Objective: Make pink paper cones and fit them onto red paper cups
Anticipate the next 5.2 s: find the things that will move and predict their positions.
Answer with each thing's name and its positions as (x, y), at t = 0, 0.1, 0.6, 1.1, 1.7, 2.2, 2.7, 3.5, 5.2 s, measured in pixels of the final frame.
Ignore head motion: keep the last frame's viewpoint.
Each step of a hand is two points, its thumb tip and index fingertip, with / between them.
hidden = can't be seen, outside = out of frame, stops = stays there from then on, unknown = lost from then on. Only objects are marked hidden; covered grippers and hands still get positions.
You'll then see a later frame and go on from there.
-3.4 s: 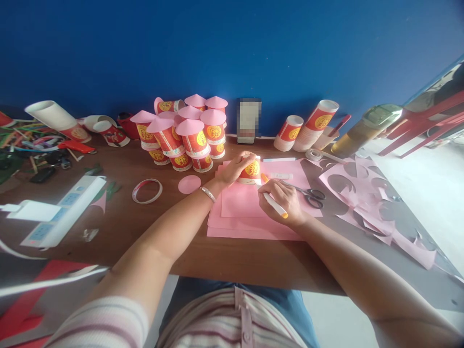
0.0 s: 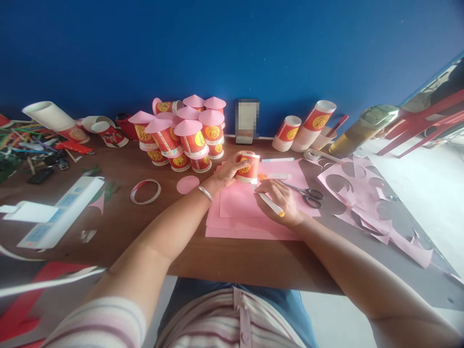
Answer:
red paper cup with gold emblem: (248, 168) (248, 168) (246, 165) (247, 169) (245, 164) (244, 169) (246, 170) (247, 172) (257, 186)
white marker with orange end: (271, 204) (271, 204) (269, 206) (268, 207) (273, 205) (268, 206) (270, 205) (272, 204) (272, 169)
left hand: (254, 161)/(254, 156) (253, 161)/(254, 156) (248, 156)/(254, 152) (255, 161)/(253, 154) (243, 153)/(253, 151) (252, 158)/(252, 153) (255, 160)/(251, 155) (254, 156)/(251, 158) (262, 163)/(260, 164)
right hand: (259, 192)/(256, 196) (259, 192)/(256, 197) (256, 196)/(252, 199) (255, 197)/(250, 200) (259, 193)/(254, 197) (255, 197)/(250, 199) (257, 194)/(253, 197) (258, 193)/(255, 196) (283, 162)/(279, 162)

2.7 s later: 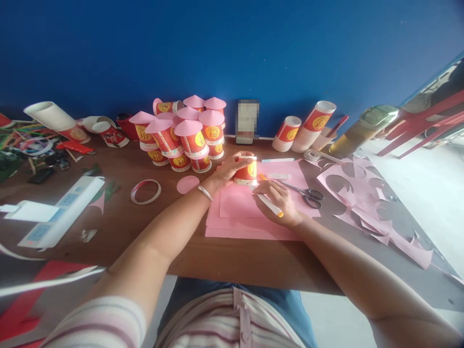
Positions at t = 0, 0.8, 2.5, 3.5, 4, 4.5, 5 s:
red paper cup with gold emblem: (246, 170) (247, 172) (257, 187) stops
white marker with orange end: (270, 205) (271, 204) (278, 168) (274, 169) (275, 168) (272, 169) (267, 167)
orange marker cap: (262, 178) (262, 178) hidden (252, 160) (253, 159) (253, 164) (252, 167)
left hand: (255, 160)/(252, 156) (254, 156)/(251, 158) (263, 163)/(260, 164) (256, 160)/(253, 162) (258, 162)/(254, 163) (262, 170)/(260, 169) (251, 172)/(255, 169)
right hand: (257, 194)/(252, 197) (258, 193)/(255, 196) (283, 162)/(279, 162) (281, 160)/(280, 165) (284, 160)/(281, 164) (281, 162)/(275, 165) (279, 164)/(272, 160)

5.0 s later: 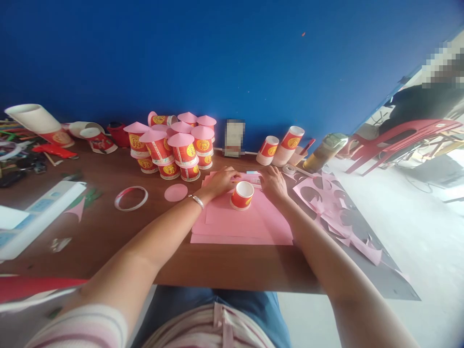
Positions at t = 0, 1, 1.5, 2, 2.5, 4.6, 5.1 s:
red paper cup with gold emblem: (242, 195) (242, 195) (242, 195) (242, 195) (244, 187) (238, 178) (238, 179)
white marker with green end: (255, 173) (256, 177) (274, 170) (279, 174) (271, 172) (267, 199) (267, 198)
left hand: (237, 182)/(240, 180) (248, 181)/(243, 184) (241, 189)/(240, 191) (240, 184)/(248, 184) (246, 187)/(251, 184) (243, 171)/(244, 178) (241, 166)/(246, 180)
right hand: (262, 176)/(256, 173) (255, 180)/(257, 184) (276, 172)/(279, 173) (271, 170)/(274, 174) (284, 164)/(277, 173) (243, 192)/(251, 198) (246, 192)/(252, 198)

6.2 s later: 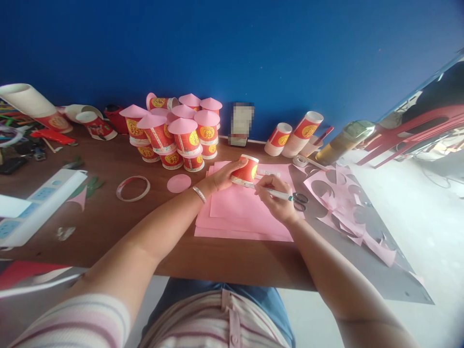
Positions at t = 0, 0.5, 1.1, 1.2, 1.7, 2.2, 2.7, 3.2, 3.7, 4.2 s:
white marker with green end: (279, 194) (276, 197) (271, 199) (270, 199) (267, 199) (265, 201) (271, 199) (268, 200) (267, 199) (271, 201)
left hand: (249, 158)/(249, 173) (248, 156)/(252, 167) (249, 158)/(255, 167) (249, 158)/(256, 166) (250, 157)/(251, 170) (246, 155)/(250, 165) (245, 156)/(251, 165) (246, 156)/(251, 167) (250, 159)/(253, 173) (241, 158)/(247, 160)
right hand: (254, 185)/(260, 191) (259, 185)/(259, 189) (258, 186)/(256, 191) (258, 186)/(255, 191) (257, 187)/(253, 191) (256, 190)/(252, 196) (259, 186)/(256, 192) (257, 188)/(254, 195) (256, 189)/(253, 194) (259, 189)/(256, 196)

